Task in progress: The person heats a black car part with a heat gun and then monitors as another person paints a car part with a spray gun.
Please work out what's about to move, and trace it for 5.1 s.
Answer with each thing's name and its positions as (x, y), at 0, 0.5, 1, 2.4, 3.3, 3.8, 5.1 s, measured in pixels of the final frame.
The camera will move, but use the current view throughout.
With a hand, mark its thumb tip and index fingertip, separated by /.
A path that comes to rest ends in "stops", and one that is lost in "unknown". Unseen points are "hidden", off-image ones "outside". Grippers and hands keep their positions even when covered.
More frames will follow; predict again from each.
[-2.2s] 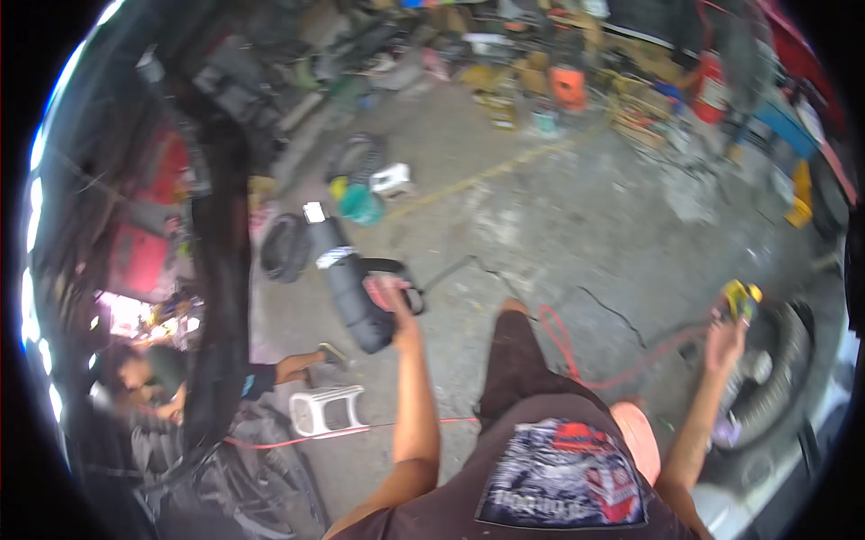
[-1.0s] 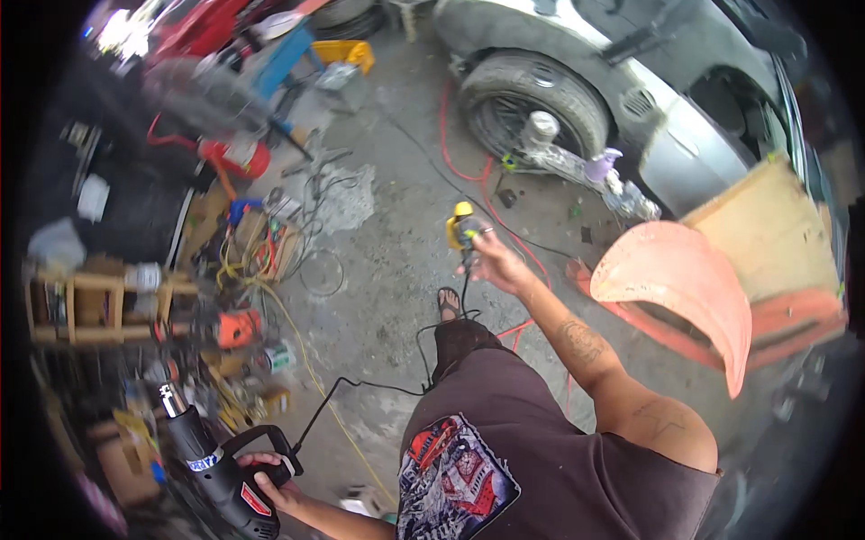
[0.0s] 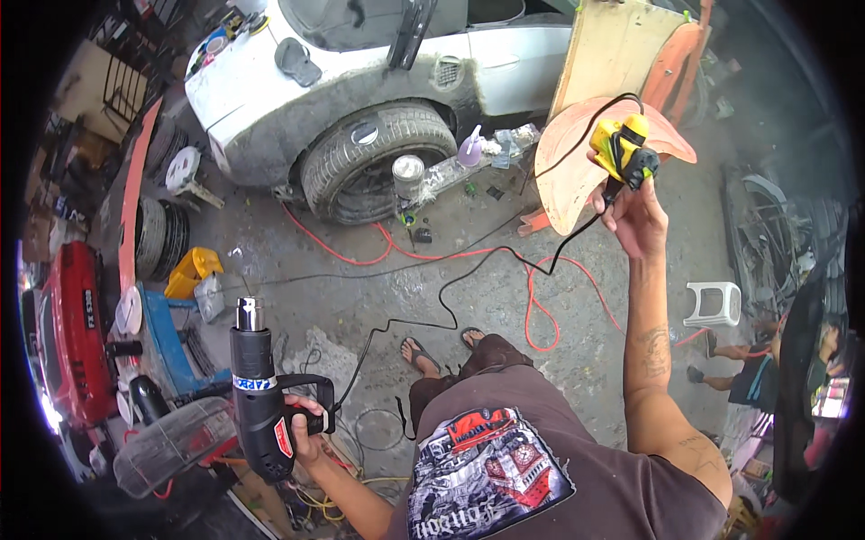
black heat gun: (261, 398) (287, 272) (667, 361) (796, 431) (744, 523) hidden (752, 487)
yellow and black extension cord socket: (623, 151) (652, 469) (639, 519) (604, 523) (624, 513) (616, 508) (596, 487)
left hand: (296, 414)/(289, 398) (304, 317)/(311, 298) (628, 404)/(645, 384) (781, 439)/(797, 420) (724, 531)/(744, 527) unknown
right hand: (655, 174)/(618, 144) (677, 480)/(627, 454) outside/(643, 524) (596, 533)/(603, 525) (617, 525)/(625, 512) (610, 519)/(618, 505) (584, 503)/(596, 486)

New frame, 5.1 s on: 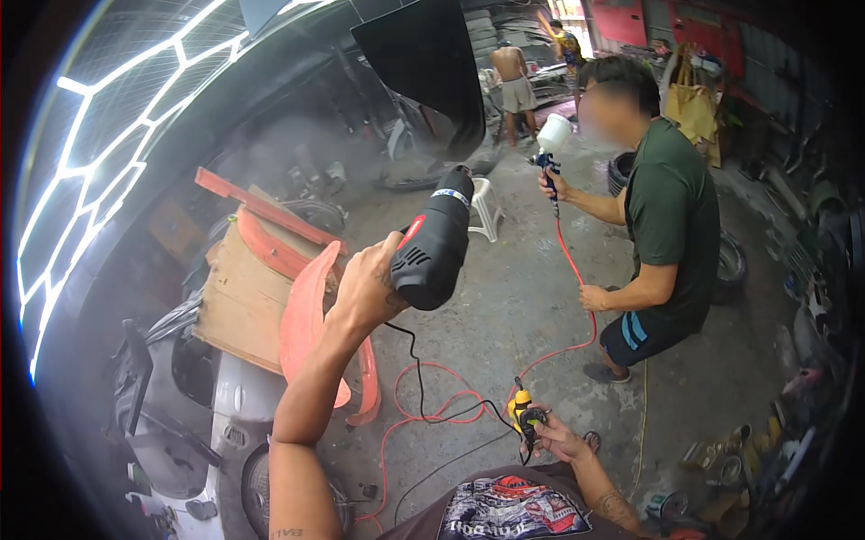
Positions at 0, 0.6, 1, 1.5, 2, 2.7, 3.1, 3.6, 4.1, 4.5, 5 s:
black heat gun: (434, 243) (378, 226) (373, 256) (334, 297) (278, 338) (291, 356) (264, 379) (254, 382) (299, 400) (327, 429) (351, 465)
yellow and black extension cord socket: (523, 412) (509, 410) (489, 411) (439, 412) (434, 413) (416, 411) (417, 416) (377, 469) (409, 494) (383, 486) (360, 487)
left hand: (419, 283)/(403, 253) (374, 283)/(362, 239) (376, 304)/(366, 280) (344, 327)/(343, 324) (295, 343)/(303, 346) (306, 367)/(309, 371) (278, 389)/(284, 391) (270, 395)/(278, 400) (311, 419)/(312, 418) (334, 447)/(333, 445) (358, 473)/(356, 481)
right hand: (538, 426)/(530, 407) (525, 427)/(515, 408) (500, 424)/(491, 407) (444, 425)/(445, 408) (434, 425)/(442, 408) (416, 427)/(424, 408) (422, 430)/(426, 414) (397, 484)/(384, 462) (435, 509)/(418, 491) (403, 501)/(392, 482) (373, 502)/(369, 484)

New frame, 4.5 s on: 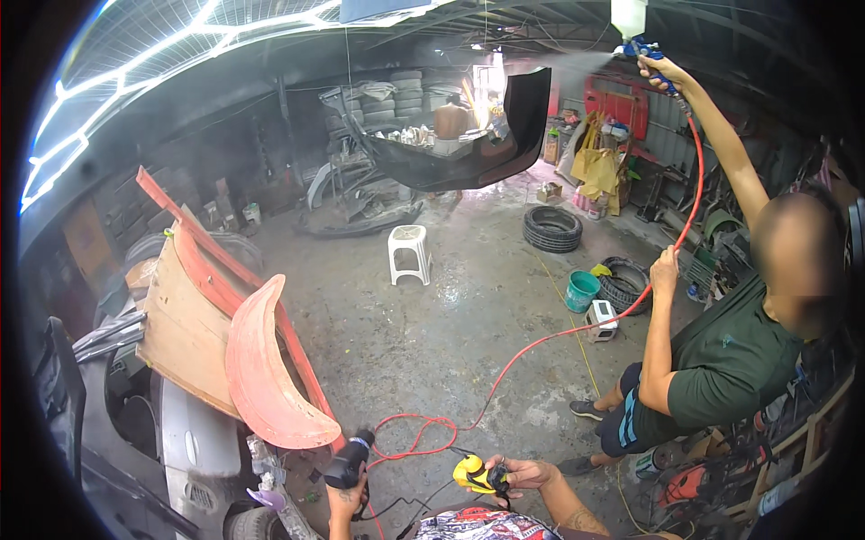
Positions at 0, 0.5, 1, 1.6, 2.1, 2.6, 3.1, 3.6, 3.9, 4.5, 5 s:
black heat gun: (350, 459) (356, 507) (360, 534) (356, 523) (416, 522) (460, 521) (544, 459) (613, 338) (586, 284) (607, 230) (611, 216)
yellow and black extension cord socket: (478, 475) (449, 492) (462, 509) (623, 510) (664, 486) (713, 410) (719, 349) (689, 320) (675, 307) (648, 292) (631, 297)
left hand: (365, 477)/(361, 476) (368, 514)/(368, 523) outside (363, 534)/(355, 538) (423, 527)/(411, 532) (465, 535)/(455, 529) (549, 475)/(538, 469) (620, 363)/(626, 345) (600, 312)/(599, 301) (619, 257)/(614, 241) (622, 238)/(616, 227)
right hand: (509, 477)/(486, 467) (476, 496)/(457, 484) (480, 517)/(465, 504) (634, 518)/(623, 510) (673, 492)/(664, 486) (723, 417)/(711, 409) (728, 351)/(716, 345) (699, 317)/(686, 318) (685, 302)/(673, 304) (656, 287)/(644, 292) (636, 291)/(626, 297)

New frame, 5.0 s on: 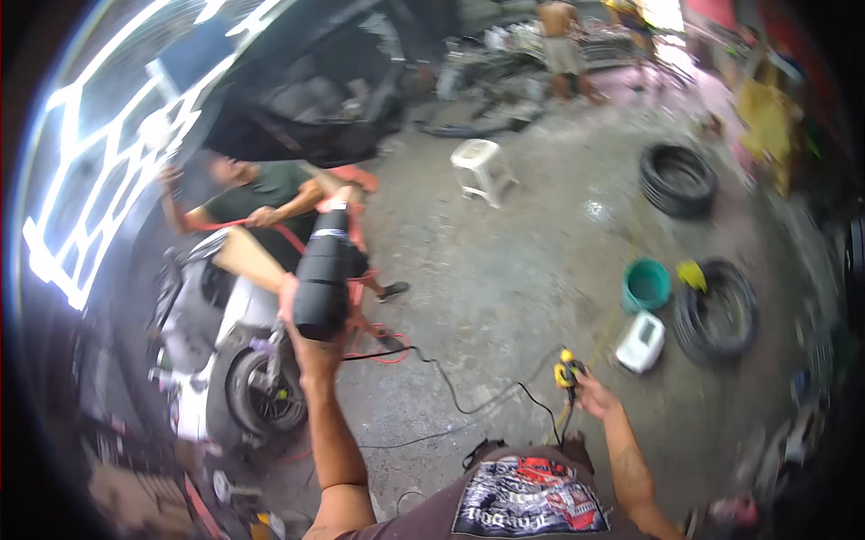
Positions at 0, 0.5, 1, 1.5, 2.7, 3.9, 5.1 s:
black heat gun: (323, 273) (285, 398) (264, 383) (237, 316) (256, 188) (280, 201) (423, 170)
yellow and black extension cord socket: (568, 373) (533, 389) (499, 426) (508, 417) (547, 383) (561, 268) (537, 217)
left hand: (347, 310)/(330, 291) (294, 424)/(285, 407) (280, 412)/(274, 401) (263, 362)/(253, 343) (284, 226)/(268, 208) (304, 244)/(292, 221) (441, 189)/(439, 176)
right hand: (579, 373)/(569, 366) (545, 392)/(535, 380) (509, 432)/(505, 415) (518, 426)/(514, 408) (559, 384)/(546, 377) (567, 251)/(555, 268) (540, 204)/(535, 219)

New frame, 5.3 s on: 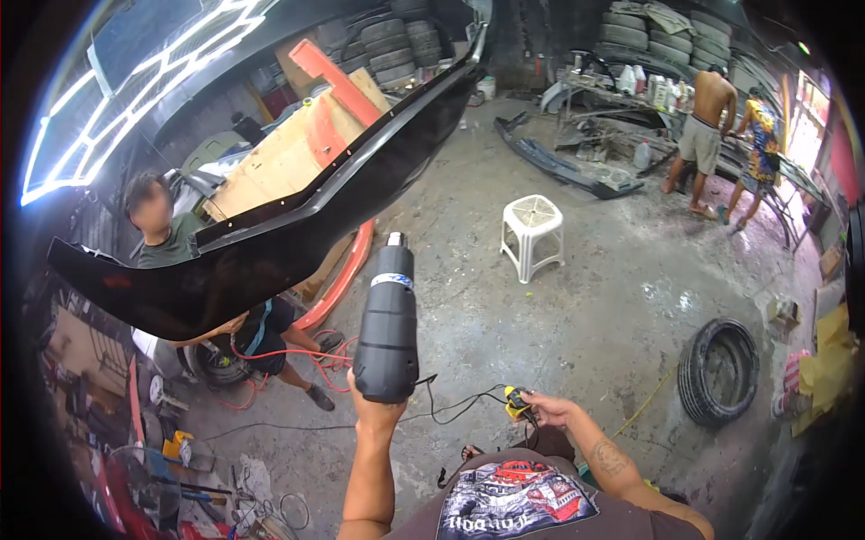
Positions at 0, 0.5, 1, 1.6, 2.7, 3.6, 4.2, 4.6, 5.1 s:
black heat gun: (388, 323) (355, 391) (292, 438) (374, 346) (478, 197) (312, 395) (327, 377) (399, 290) (462, 243)
yellow and black extension cord socket: (516, 402) (519, 375) (518, 374) (537, 364) (544, 339) (535, 340) (540, 331) (543, 326) (547, 321)
left hand: (399, 369)/(406, 352) (399, 405)/(390, 403) (339, 446)/(319, 433) (415, 368)/(403, 350) (503, 223)/(491, 212) (358, 380)/(332, 381) (366, 368)/(348, 369) (435, 297)/(419, 287) (490, 256)/(482, 247)
right hand: (523, 395)/(516, 398) (524, 369)/(515, 373) (523, 368)/(512, 368) (540, 358)/(529, 359) (542, 331)/(537, 340) (533, 329)/(529, 340) (538, 322)/(534, 330) (543, 316)/(538, 325) (545, 313)/(540, 322)

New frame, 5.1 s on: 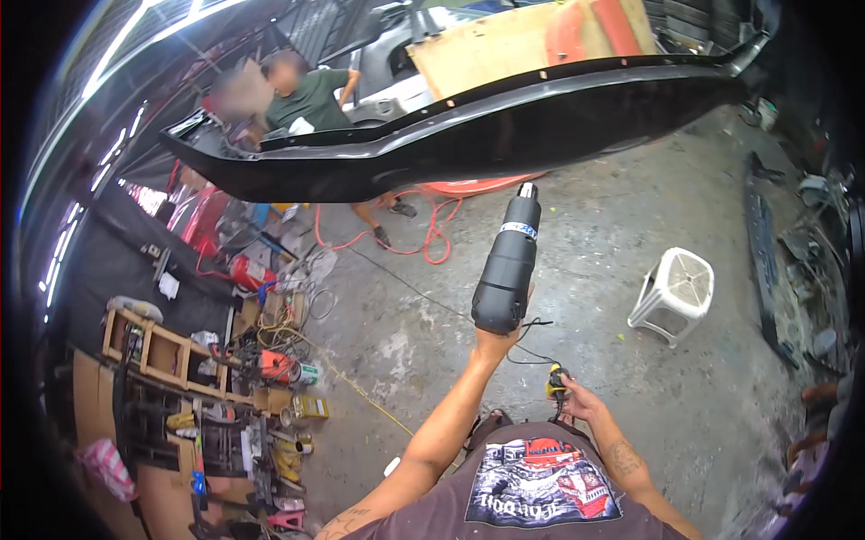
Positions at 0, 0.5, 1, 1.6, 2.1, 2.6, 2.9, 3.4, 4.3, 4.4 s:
black heat gun: (508, 263) (336, 287) (367, 277) (489, 262) (470, 273) (599, 234) (679, 193) (624, 171) (526, 214) (535, 212)
yellow and black extension cord socket: (557, 383) (543, 382) (544, 387) (546, 393) (545, 387) (563, 365) (563, 364) (576, 357) (575, 362) (573, 364)
left hand: (522, 299)/(522, 283) (360, 303)/(355, 289) (388, 292)/(389, 282) (493, 295)/(483, 279) (466, 299)/(462, 287) (598, 273)/(592, 250) (681, 234)/(672, 197) (638, 216)/(638, 195) (554, 251)/(550, 233) (562, 255)/(556, 231)
right hand: (560, 378)/(555, 377) (550, 377)/(547, 374) (549, 384)/(548, 380) (550, 395)/(553, 387) (547, 389)/(549, 383) (562, 357)/(562, 357) (560, 356)/(557, 356) (575, 346)/(571, 349) (573, 352)/(570, 355) (572, 353)/(569, 355)

